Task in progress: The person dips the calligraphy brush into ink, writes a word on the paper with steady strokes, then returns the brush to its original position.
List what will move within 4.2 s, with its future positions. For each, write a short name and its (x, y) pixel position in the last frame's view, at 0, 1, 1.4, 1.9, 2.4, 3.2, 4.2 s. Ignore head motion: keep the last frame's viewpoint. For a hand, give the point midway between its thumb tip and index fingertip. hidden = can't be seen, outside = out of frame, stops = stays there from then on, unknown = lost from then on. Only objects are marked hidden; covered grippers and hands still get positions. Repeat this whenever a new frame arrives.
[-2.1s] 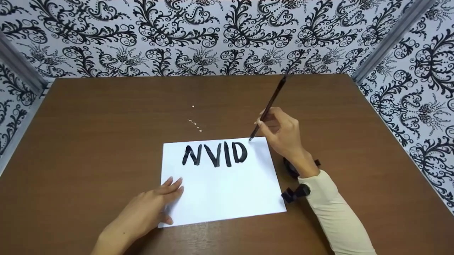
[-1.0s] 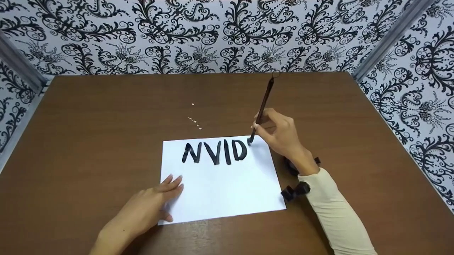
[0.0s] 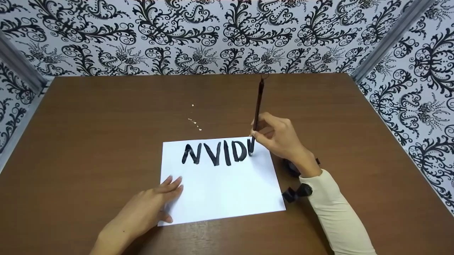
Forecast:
dark wooden calligraphy brush: (257, 117) (260, 117) (281, 104) (278, 105) (273, 109) (268, 113) (262, 119)
right hand: (254, 130) (258, 132) (273, 117) (271, 117) (267, 121) (263, 126) (259, 134)

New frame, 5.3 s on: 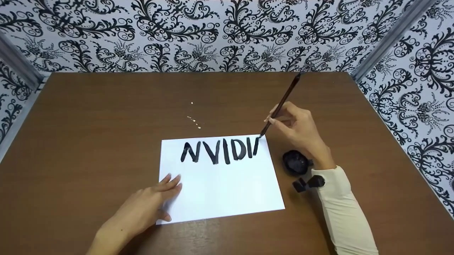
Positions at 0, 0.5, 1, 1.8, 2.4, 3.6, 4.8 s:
right hand: (273, 119) (271, 120) (271, 121) (272, 124) (272, 129) (270, 127) (271, 122)

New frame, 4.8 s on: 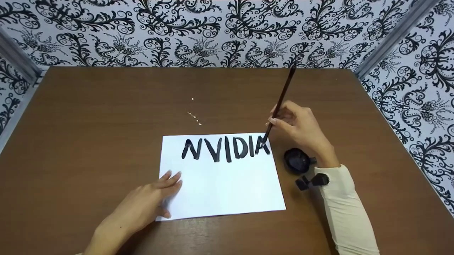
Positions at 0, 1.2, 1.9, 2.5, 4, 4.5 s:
dark wooden calligraphy brush: (279, 106) (289, 99) (334, 93) (321, 128) (308, 146) (308, 146)
right hand: (273, 120) (283, 112) (327, 103) (320, 125) (307, 143) (307, 143)

